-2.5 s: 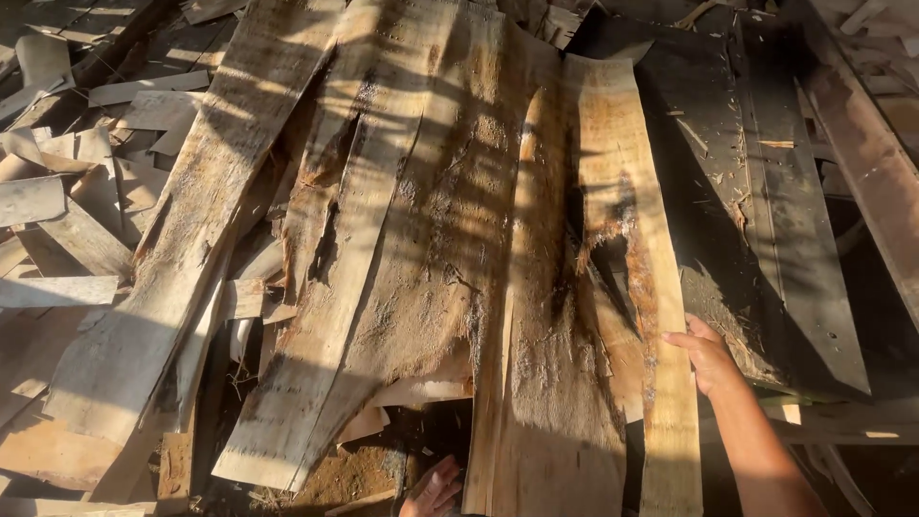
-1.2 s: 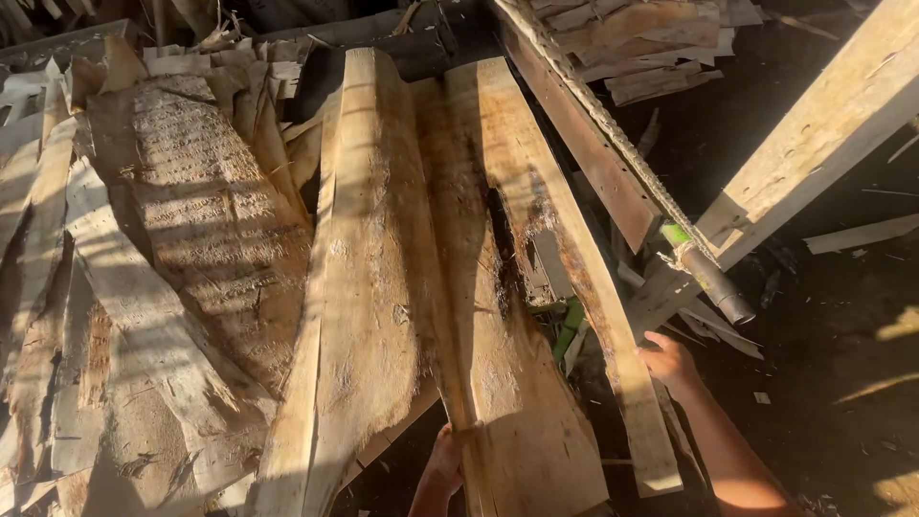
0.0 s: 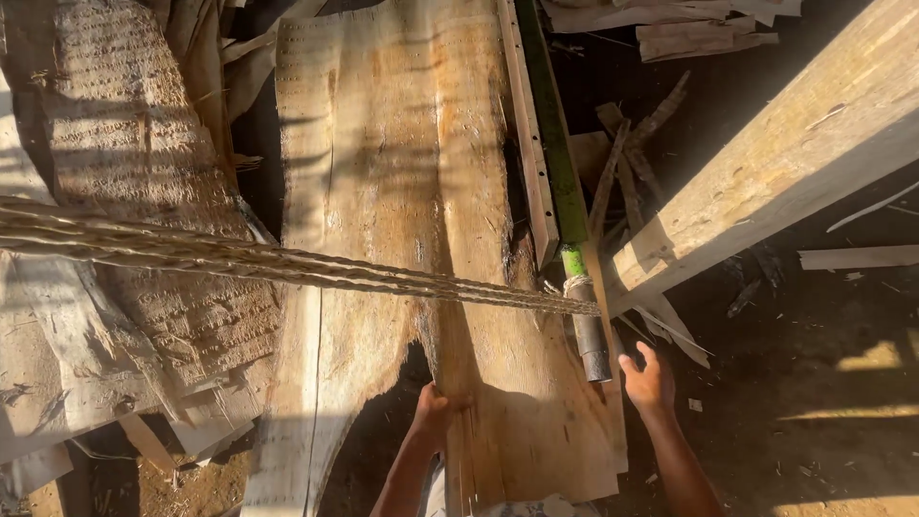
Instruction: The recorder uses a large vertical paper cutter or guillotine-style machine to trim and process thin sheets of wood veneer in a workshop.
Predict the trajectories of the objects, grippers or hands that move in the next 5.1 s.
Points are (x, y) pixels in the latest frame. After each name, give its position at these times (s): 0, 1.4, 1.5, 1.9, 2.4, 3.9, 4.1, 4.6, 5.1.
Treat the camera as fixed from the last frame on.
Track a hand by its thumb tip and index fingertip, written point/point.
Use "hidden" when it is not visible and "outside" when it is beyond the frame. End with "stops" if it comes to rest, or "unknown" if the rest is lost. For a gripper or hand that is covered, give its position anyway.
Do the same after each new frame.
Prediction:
wide wood veneer sheet: (409, 215) (400, 190) (397, 191) (403, 192) (374, 185) (366, 191) (363, 195) (371, 195) (380, 200)
green guillotine blade lever: (549, 144) (537, 140) (535, 132) (523, 134) (521, 137) (508, 162) (504, 159) (533, 169) (537, 161)
narrow wood veneer strip: hidden hidden hidden hidden hidden hidden (542, 289) (542, 289) (556, 317)
left hand: (471, 389)/(463, 380) (487, 329)/(488, 318) (487, 329)/(489, 317) (491, 337)/(494, 320) (483, 323)/(483, 311) (486, 317)/(475, 306) (481, 305)/(468, 294) (474, 285)/(457, 273) (466, 296)/(444, 268)
right hand: (622, 351)/(634, 341) (576, 327)/(579, 305) (573, 328)/(578, 309) (565, 324)/(569, 308) (571, 327)/(570, 306) (550, 337)/(564, 318) (561, 334)/(564, 309) (595, 306)/(588, 288) (590, 317)/(588, 317)

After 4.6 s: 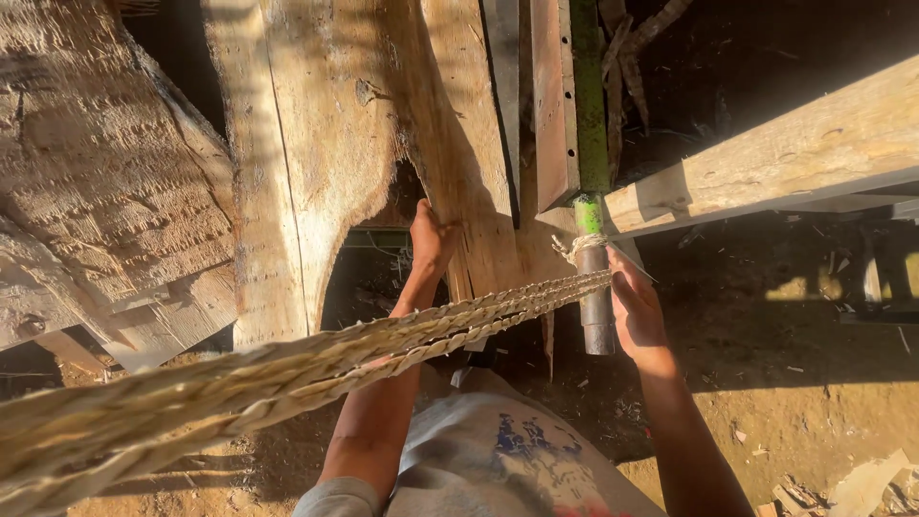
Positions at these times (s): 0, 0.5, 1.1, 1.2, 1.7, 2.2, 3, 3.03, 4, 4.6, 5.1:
wide wood veneer sheet: (359, 93) (373, 104) (428, 38) (428, 38) (428, 38) (401, 27) (329, 22) (325, 18) (350, 1) (330, 12) (367, 24)
green guillotine blade lever: (572, 93) outside stops
narrow wood veneer strip: (543, 237) (532, 257) (567, 261) (569, 264) (580, 269) (581, 210) (545, 60) (545, 60) hidden hidden hidden
left hand: (460, 220)/(442, 203) (451, 231)/(429, 196) (469, 284)/(450, 260) (464, 303)/(443, 282) (418, 316)/(418, 310) (301, 302)/(277, 303) (306, 294)/(253, 278) (306, 296)/(254, 281) (335, 324)/(353, 313) (250, 344)/(299, 323) (277, 282)/(282, 289)
right hand: (605, 269)/(597, 246) (567, 262)/(564, 261) (582, 295)/(594, 284) (584, 312)/(587, 302) (583, 323)/(598, 323) (573, 256)/(593, 249) (506, 281)/(517, 252) (498, 278)/(511, 250) (352, 146)/(348, 109) (287, 275)/(304, 215) (562, 303)/(593, 289)

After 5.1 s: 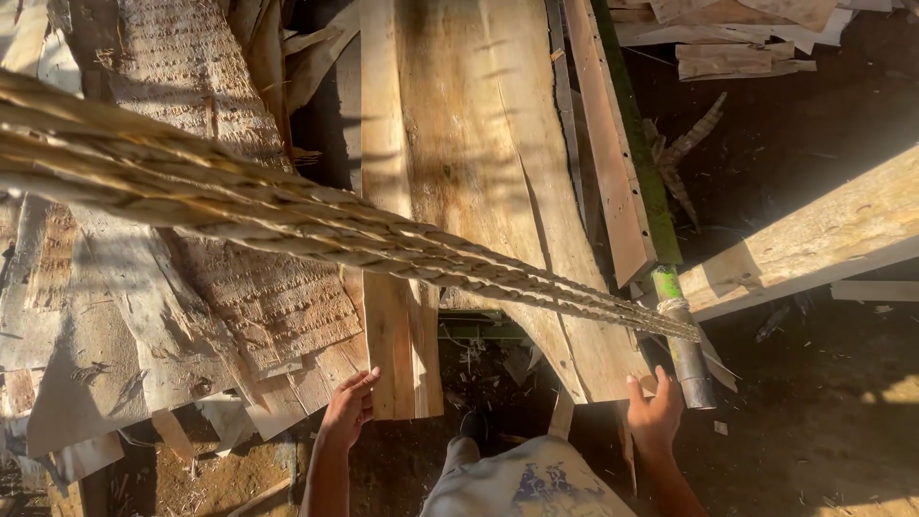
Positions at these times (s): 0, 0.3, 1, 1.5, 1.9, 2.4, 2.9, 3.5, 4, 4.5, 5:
wide wood veneer sheet: (467, 172) (479, 171) (503, 205) (514, 187) (502, 147) (492, 154) (488, 141) (482, 150) (454, 204) (474, 236) (473, 223)
green guillotine blade lever: (615, 136) (615, 136) (615, 136) (627, 139) (620, 125) (603, 131) (592, 136) (574, 149) (585, 161) (647, 235) (647, 235)
left hand: (373, 369)/(375, 376) (387, 338)/(382, 350) (417, 347)/(406, 339) (438, 345)/(423, 333) (437, 286)/(426, 273) (435, 250)/(431, 243) (433, 239)/(419, 231) (432, 242)/(423, 234) (398, 359)/(401, 360) (416, 303)/(413, 303) (413, 259)/(407, 245)
right hand: (629, 378)/(656, 363) (652, 380)/(654, 373) (647, 445)/(648, 437) (670, 346)/(665, 327) (666, 341)/(670, 315) (652, 333)/(653, 303) (627, 343)/(638, 321) (603, 357)/(615, 339) (643, 366)/(624, 354) (572, 365)/(571, 345) (572, 348)/(565, 327)

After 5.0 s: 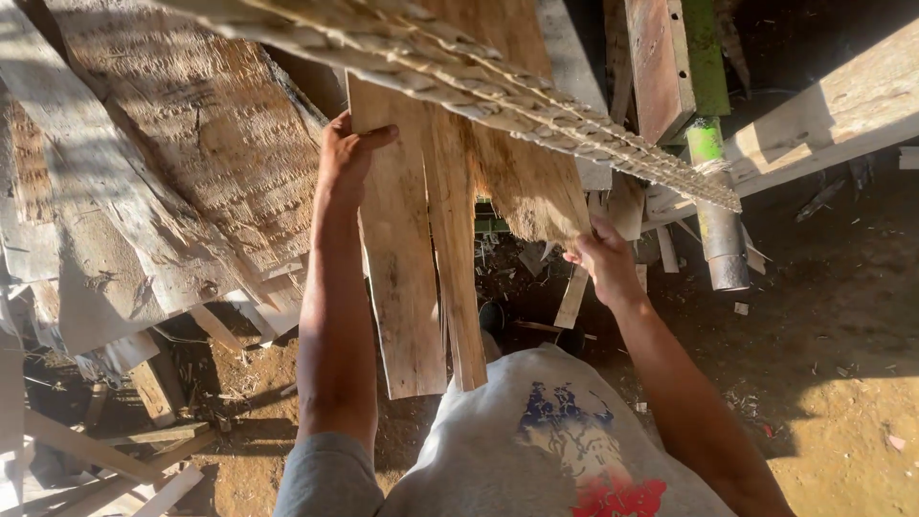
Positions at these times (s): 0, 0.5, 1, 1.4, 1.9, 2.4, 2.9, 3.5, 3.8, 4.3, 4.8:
wide wood veneer sheet: (459, 86) (247, 110) (257, 168) (283, 171) (331, 183) (342, 214) (346, 210) (327, 217) (309, 209) (282, 233) (291, 234)
green guillotine blade lever: (678, 65) (678, 65) (678, 65) (678, 65) (678, 65) (678, 65) (633, 89) (671, 49) (614, 65) outside (634, 4)
left hand: (395, 137)/(389, 121) (380, 210)/(389, 205) (405, 253)/(407, 249) (432, 277)/(440, 270) (358, 266)/(367, 254) (391, 280)/(401, 266) (396, 278)/(397, 271) (381, 269)/(393, 266) (386, 268)/(395, 266) (369, 297)/(368, 292) (338, 304)/(334, 296)
right hand: (582, 238)/(577, 215) (615, 278)/(600, 262) (630, 279)/(626, 274) (660, 305)/(661, 300) (742, 310)/(745, 307) (761, 271)/(753, 257) (641, 254)/(653, 229) (695, 214)/(706, 177) (604, 266)/(623, 248) (715, 244)/(698, 214) (659, 312)/(640, 322)

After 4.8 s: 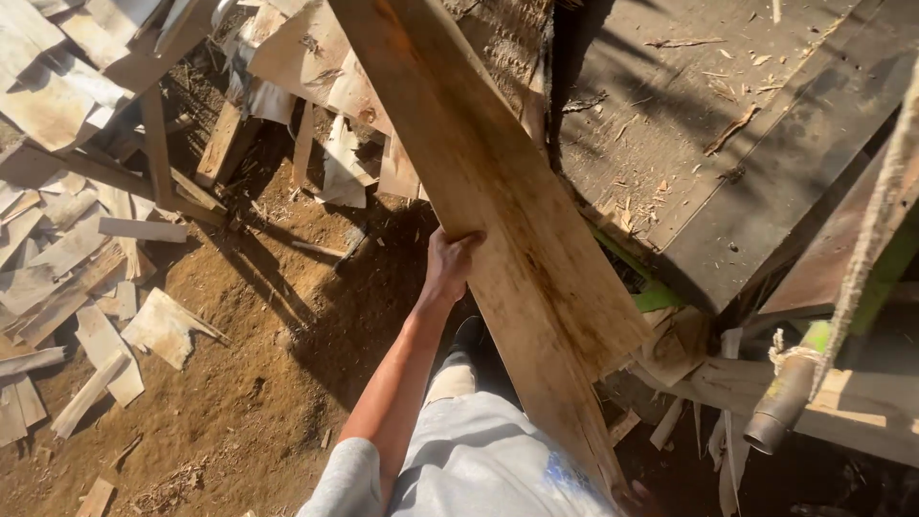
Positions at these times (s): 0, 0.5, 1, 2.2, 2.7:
wide wood veneer sheet: (467, 158) (414, 86) (52, 31) hidden hidden
left hand: (479, 233)/(478, 225) outside (130, 178)/(142, 173) (465, 327)/(475, 319) (496, 314)/(505, 308)
right hand: (654, 470)/(627, 464) (585, 338)/(590, 320) (260, 152)/(257, 111) (522, 387)/(525, 381) (555, 413)/(556, 408)

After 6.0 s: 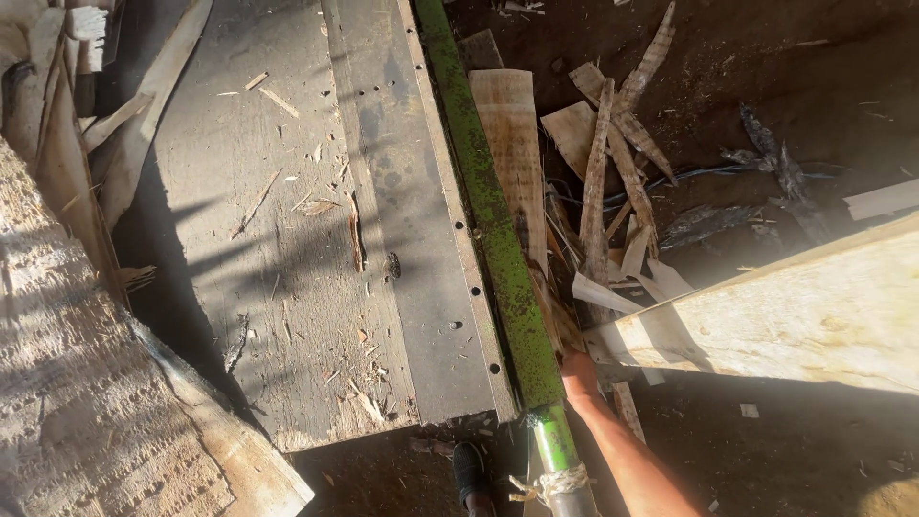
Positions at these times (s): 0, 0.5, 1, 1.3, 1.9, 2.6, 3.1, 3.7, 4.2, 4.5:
green guillotine blade lever: (481, 201) (481, 201) (481, 201) (481, 201) (481, 201) (481, 201) (462, 173) (450, 184) (457, 197) (452, 213)
narrow wood veneer strip: (524, 215) (578, 221) (576, 132) (450, 86) (396, 207) (421, 239) (439, 215) (441, 194) (443, 185) (444, 195)
right hand: (559, 353)/(557, 345) (640, 359)/(639, 341) (685, 337)/(675, 314) (563, 323)/(571, 291) (655, 386)/(646, 363) (552, 422)/(549, 417) outside/(582, 462) (558, 516)/(570, 461) (549, 499)/(564, 455) outside/(580, 474)

